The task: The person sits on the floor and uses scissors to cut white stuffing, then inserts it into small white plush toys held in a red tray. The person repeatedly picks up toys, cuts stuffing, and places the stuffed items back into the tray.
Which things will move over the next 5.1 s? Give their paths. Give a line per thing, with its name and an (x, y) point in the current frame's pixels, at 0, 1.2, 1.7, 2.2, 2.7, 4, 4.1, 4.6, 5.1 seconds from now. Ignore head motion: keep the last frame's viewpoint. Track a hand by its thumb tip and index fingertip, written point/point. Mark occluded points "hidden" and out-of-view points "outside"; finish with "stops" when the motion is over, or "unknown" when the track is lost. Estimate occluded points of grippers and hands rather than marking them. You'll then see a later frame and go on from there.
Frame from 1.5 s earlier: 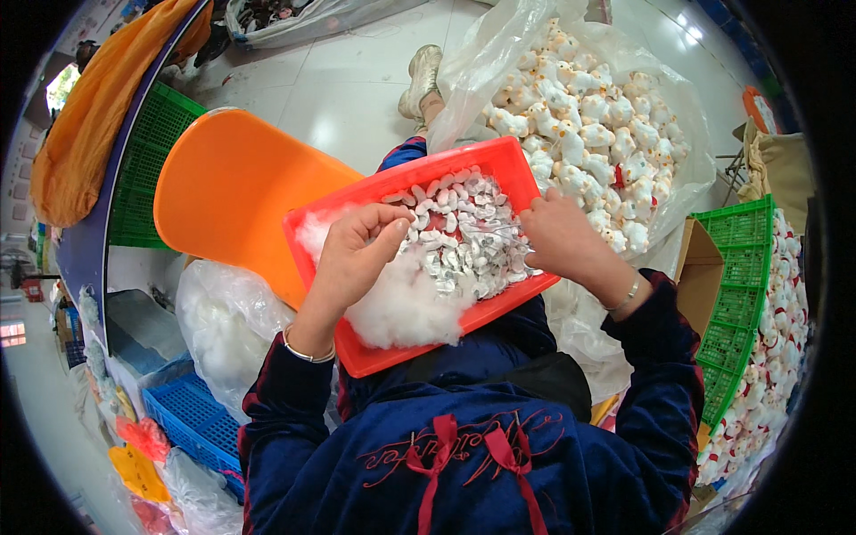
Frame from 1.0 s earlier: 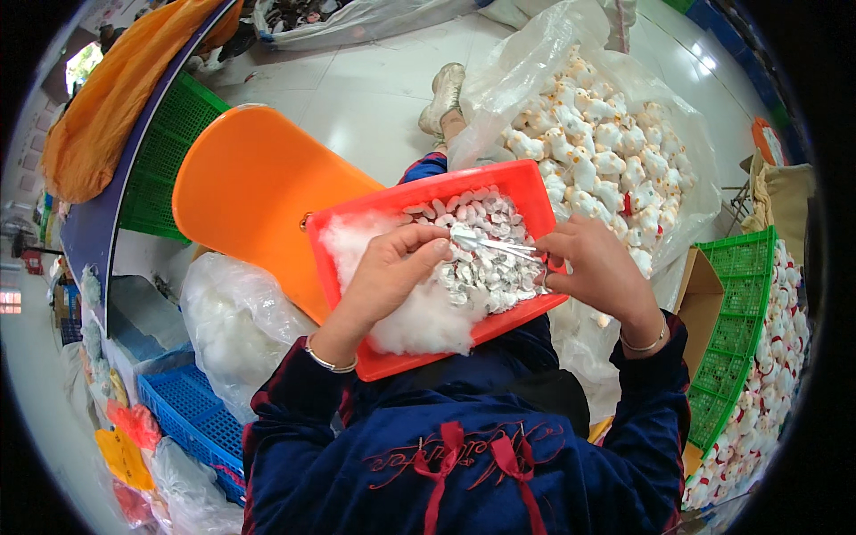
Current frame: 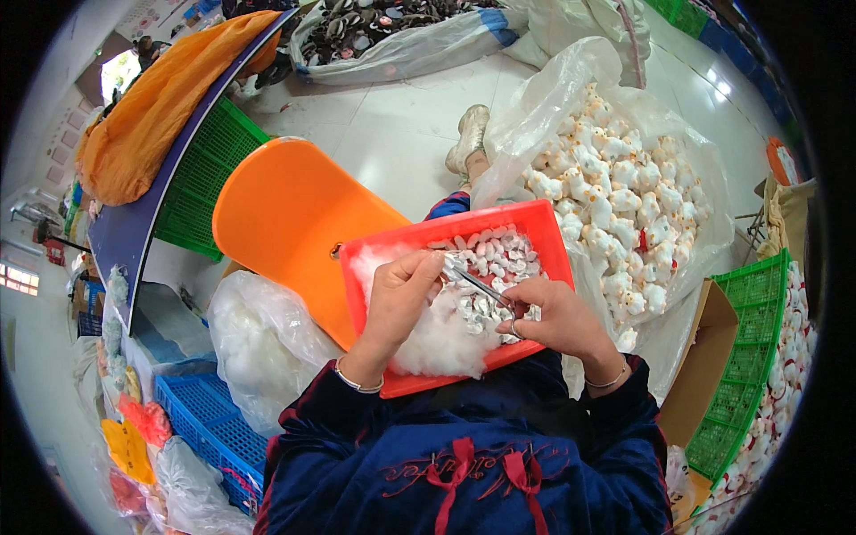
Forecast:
metal scissor-style forceps: (487, 290) (479, 276) (479, 296) (477, 296) (475, 300) hidden hidden (454, 269) (452, 272)
small silver-white fabric toy part: (445, 263) (449, 244) (446, 263) (444, 264) (443, 266) hidden hidden (427, 240) (422, 245)
left hand: (437, 257)/(452, 265) (440, 255)/(438, 246) (445, 262)/(450, 258) (444, 265)/(447, 262) (442, 269)/(448, 265) (433, 263)/(447, 270) (419, 266)/(428, 280) (417, 261)/(423, 271) (413, 266)/(424, 262)
right hand: (502, 331)/(505, 304) (483, 327)/(489, 307) (483, 336)/(487, 314) (482, 336)/(487, 315) (481, 340)/(487, 319) (493, 326)/(493, 304) (478, 327)/(480, 302) (471, 321)/(483, 303) (469, 324)/(474, 296)

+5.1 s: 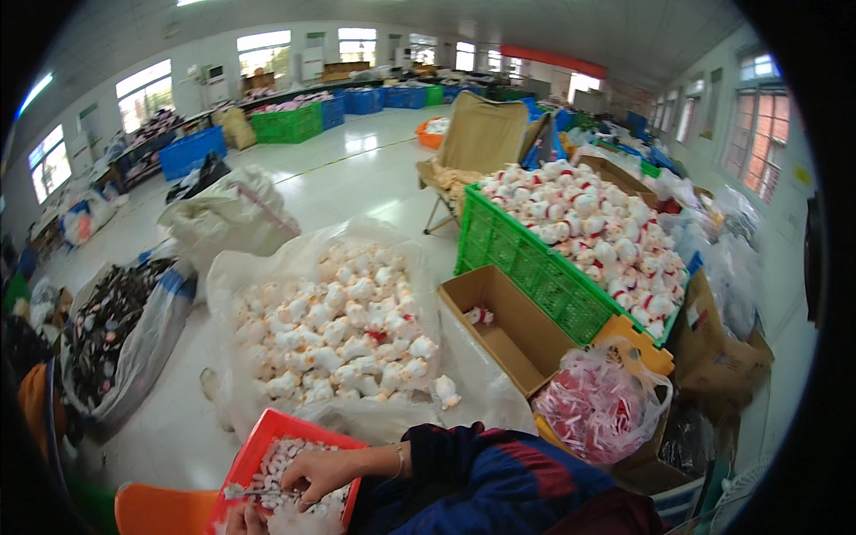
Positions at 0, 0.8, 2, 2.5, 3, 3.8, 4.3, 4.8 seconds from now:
metal scissor-style forceps: (263, 492) (295, 443) (256, 450) (258, 450) (253, 461) (258, 472) (270, 471) (281, 469)
small silver-white fabric toy part: (233, 492) (260, 435) (224, 442) (227, 440) (220, 453) (222, 466) (234, 467) (246, 469)
left hand: (249, 506)/(253, 499) (63, 280)/(33, 247) unknown
right hand: (305, 508)/(292, 493) (323, 470)/(309, 458) (288, 471)/(284, 462) (287, 471)/(282, 463) (290, 478)/(284, 470) (292, 495)/(291, 481) (303, 502)/(291, 486) (315, 492)/(305, 479)

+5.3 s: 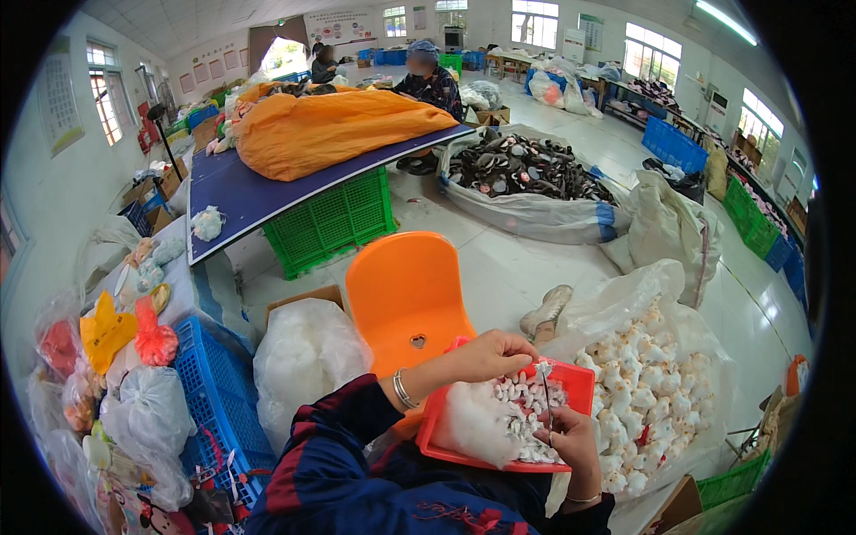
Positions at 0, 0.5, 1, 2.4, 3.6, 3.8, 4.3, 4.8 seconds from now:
metal scissor-style forceps: (547, 399) (550, 407) (540, 433) (518, 426) (534, 432) stops
left hand: (529, 360)/(537, 362) (546, 377)/(550, 376) (531, 413)/(538, 415) (498, 396)/(496, 394) (509, 404)/(514, 402) (512, 391)/(504, 393) (516, 403)/(491, 412) (508, 378)/(501, 386)
right hand: (532, 436)/(539, 421) (535, 440)/(544, 426) (532, 457)/(537, 439) (520, 465)/(528, 455) (538, 466)/(545, 457) (537, 462)/(544, 453) stops

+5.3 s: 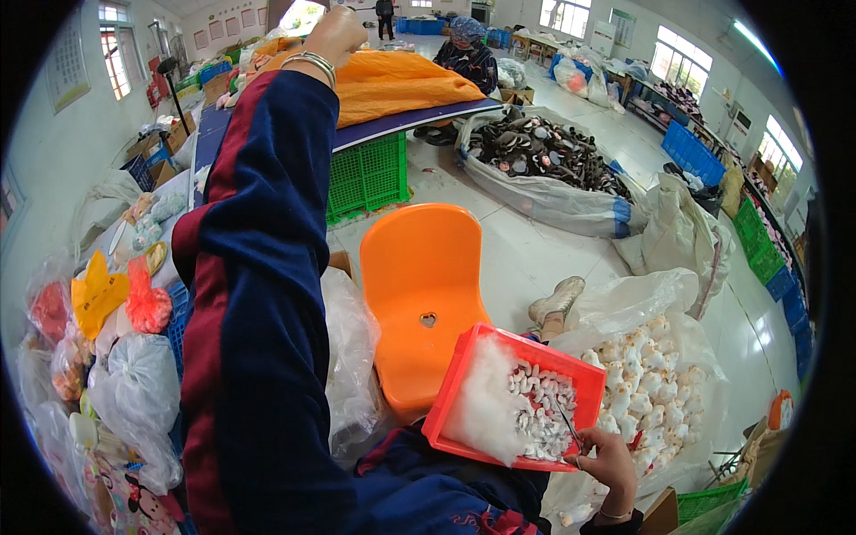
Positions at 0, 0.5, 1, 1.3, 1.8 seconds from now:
left hand: (351, 46)/(352, 39) (485, 247)/(489, 224) (529, 259)/(525, 250) (510, 244)/(517, 239) (516, 300)/(525, 299)

